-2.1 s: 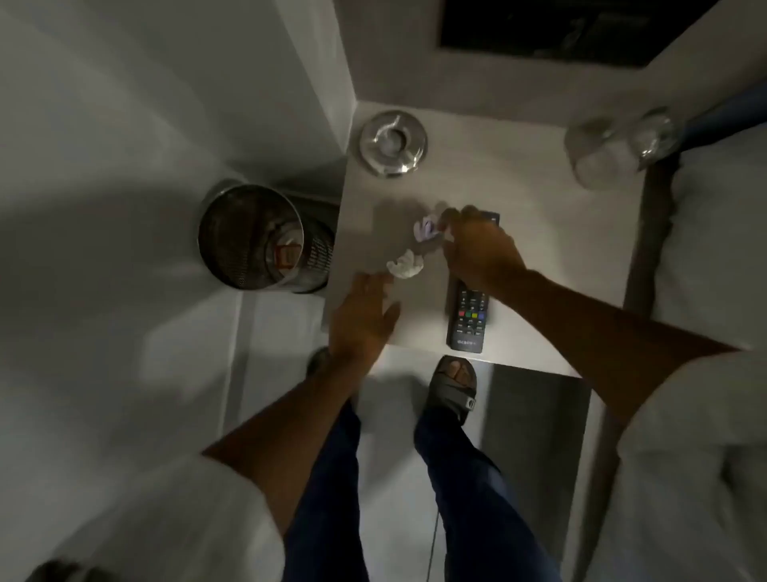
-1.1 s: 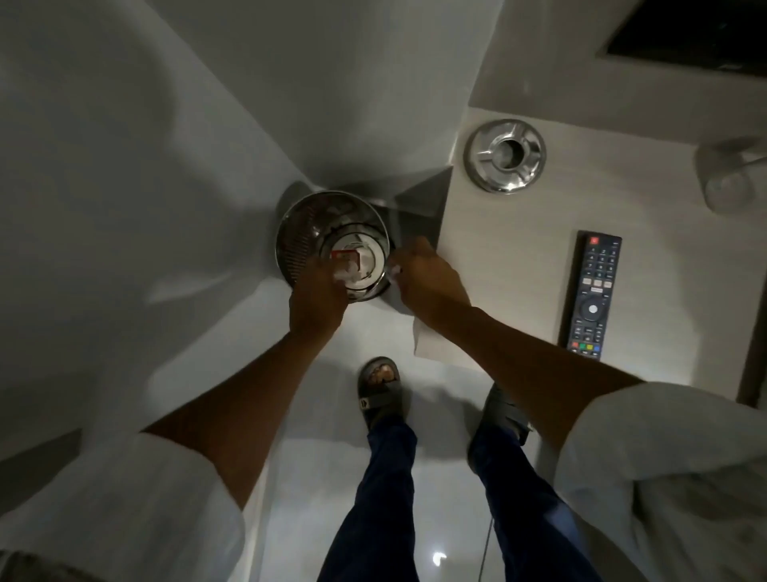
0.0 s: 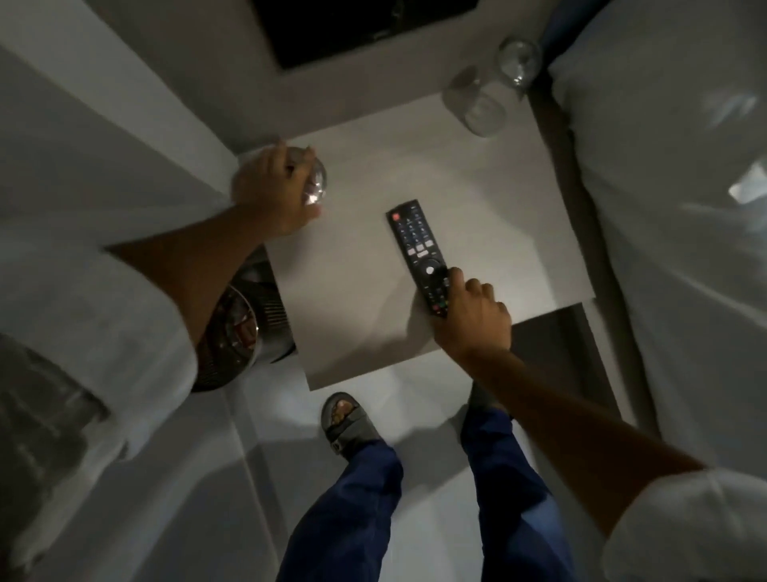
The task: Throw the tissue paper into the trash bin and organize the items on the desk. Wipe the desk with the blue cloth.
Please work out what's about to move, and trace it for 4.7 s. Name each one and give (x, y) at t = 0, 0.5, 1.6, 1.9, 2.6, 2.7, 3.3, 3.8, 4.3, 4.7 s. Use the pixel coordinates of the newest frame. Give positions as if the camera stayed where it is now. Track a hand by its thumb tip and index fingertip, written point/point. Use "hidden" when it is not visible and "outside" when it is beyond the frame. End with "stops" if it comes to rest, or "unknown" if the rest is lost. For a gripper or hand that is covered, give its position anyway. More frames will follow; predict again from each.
round steel ashtray: (298, 179) (453, 297) outside outside outside outside outside outside hidden hidden
black remote control: (428, 266) (582, 302) outside outside outside outside outside outside hidden hidden
clear drinking glass: (501, 89) (501, 89) (501, 89) (501, 89) (511, 100) (533, 137) outside outside hidden hidden
left hand: (324, 206)/(307, 149) (481, 337)/(454, 268) outside (750, 242)/outside (526, 121)/(511, 84) (546, 151)/(522, 113) outside outside outside/(251, 529) outside
right hand: (435, 316)/(452, 276) (553, 367)/(584, 330) outside outside (654, 241)/(650, 234) (656, 250)/(642, 235) outside outside (396, 537)/(374, 517) outside

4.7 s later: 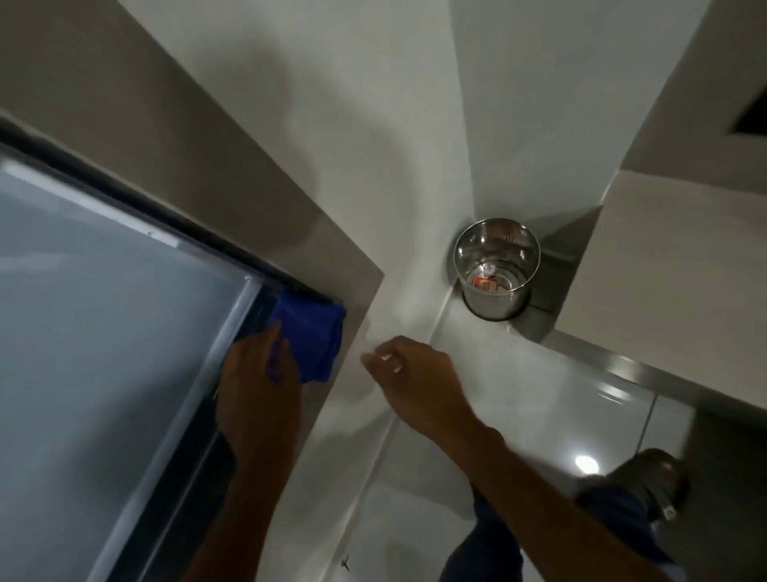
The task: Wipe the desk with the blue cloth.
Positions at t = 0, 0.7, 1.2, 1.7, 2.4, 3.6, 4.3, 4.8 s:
folded blue cloth: (307, 336) (449, 380) (704, 374) (737, 353) (696, 337) (697, 307) (724, 287) outside
left hand: (282, 345)/(277, 335) (440, 355)/(403, 329) (689, 365)/(651, 330) (621, 301)/(617, 270) (621, 302)/(617, 268) (615, 302)/(614, 271) (614, 304)/(614, 271) (623, 304)/(613, 274)
right hand: (361, 354)/(372, 353) (458, 360)/(459, 350) (734, 386)/(758, 353) (688, 356)/(710, 332) (662, 327)/(689, 313) (687, 309)/(704, 288) (705, 290)/(733, 267) outside

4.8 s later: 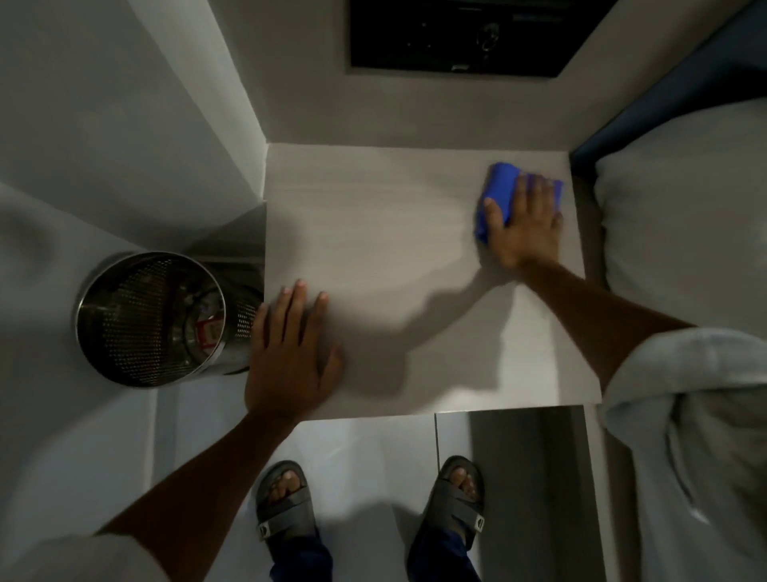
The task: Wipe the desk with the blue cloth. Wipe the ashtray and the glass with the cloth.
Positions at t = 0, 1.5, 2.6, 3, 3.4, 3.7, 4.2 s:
round steel ashtray: hidden hidden outside outside outside outside (715, 504)
folded blue cloth: (518, 202) (332, 372) outside outside outside outside outside
left hand: (337, 341)/(316, 297) (273, 422)/(265, 386) (764, 573)/(762, 517) outside outside outside (734, 567)/(682, 514)
right hand: (490, 203)/(523, 179) (307, 396)/(323, 342) outside outside outside outside outside

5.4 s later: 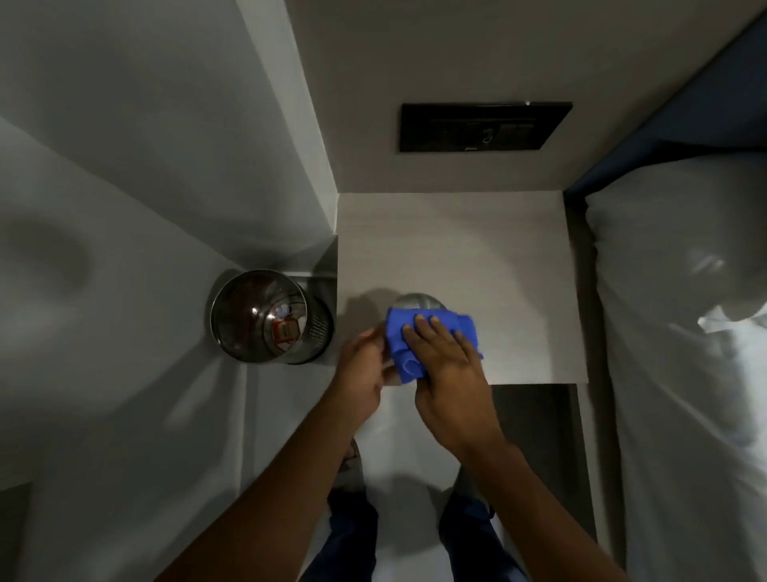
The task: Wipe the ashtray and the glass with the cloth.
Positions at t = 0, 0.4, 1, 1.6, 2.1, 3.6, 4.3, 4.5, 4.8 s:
round steel ashtray: (418, 322) (371, 238) (363, 222) stops
clear drinking glass: outside outside outside outside outside (383, 372) (370, 387) (405, 338) (514, 256)
folded blue cloth: (431, 342) (467, 344) (513, 356) outside outside (449, 477) (417, 386) (484, 400) (608, 319)
left hand: (391, 325)/(408, 324) (356, 245)/(349, 236) (395, 269)/(389, 252) outside outside (387, 371)/(434, 389) (384, 389)/(396, 376) (406, 327)/(426, 337) (545, 275)/(504, 247)
right hand: (422, 369)/(409, 318) (487, 375)/(470, 325) (518, 388)/(517, 340) outside outside (416, 538)/(423, 455) (406, 429)/(408, 367) (466, 412)/(489, 362) (612, 314)/(612, 284)

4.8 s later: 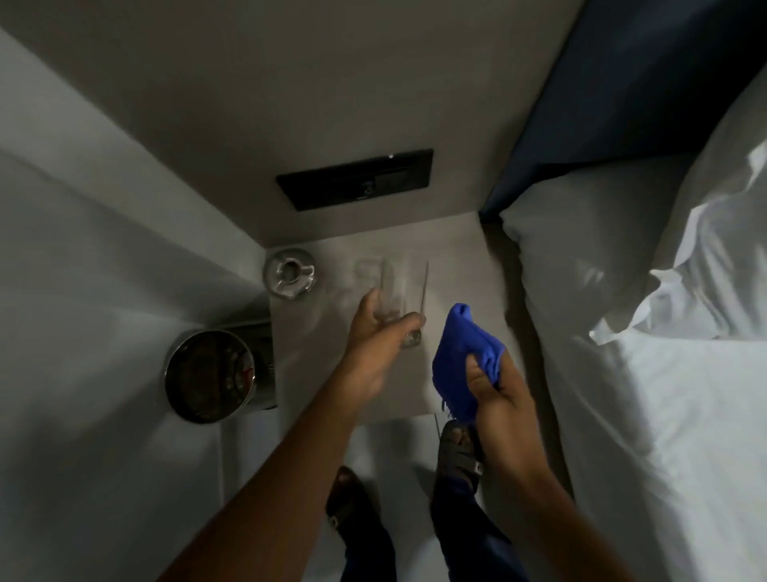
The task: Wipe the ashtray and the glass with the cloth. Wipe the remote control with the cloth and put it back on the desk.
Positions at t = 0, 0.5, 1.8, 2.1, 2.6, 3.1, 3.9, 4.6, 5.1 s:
black remote control: outside outside outside outside outside (524, 447) (364, 454) (377, 347) (386, 349)
clear drinking glass: (403, 300) (464, 225) (454, 233) stops
folded blue cloth: (465, 362) (558, 358) outside outside outside outside (374, 363) (468, 403) (500, 407)
left hand: (424, 318)/(396, 292) (465, 240)/(462, 211) outside/(759, 543) outside outside (498, 474)/(526, 452) (352, 448)/(368, 416) (393, 366)/(365, 352) (400, 362)/(363, 346)
right hand: (470, 357)/(464, 328) (561, 348)/(555, 333) outside outside outside outside (392, 409)/(363, 352) (481, 414)/(455, 386) (503, 408)/(496, 398)

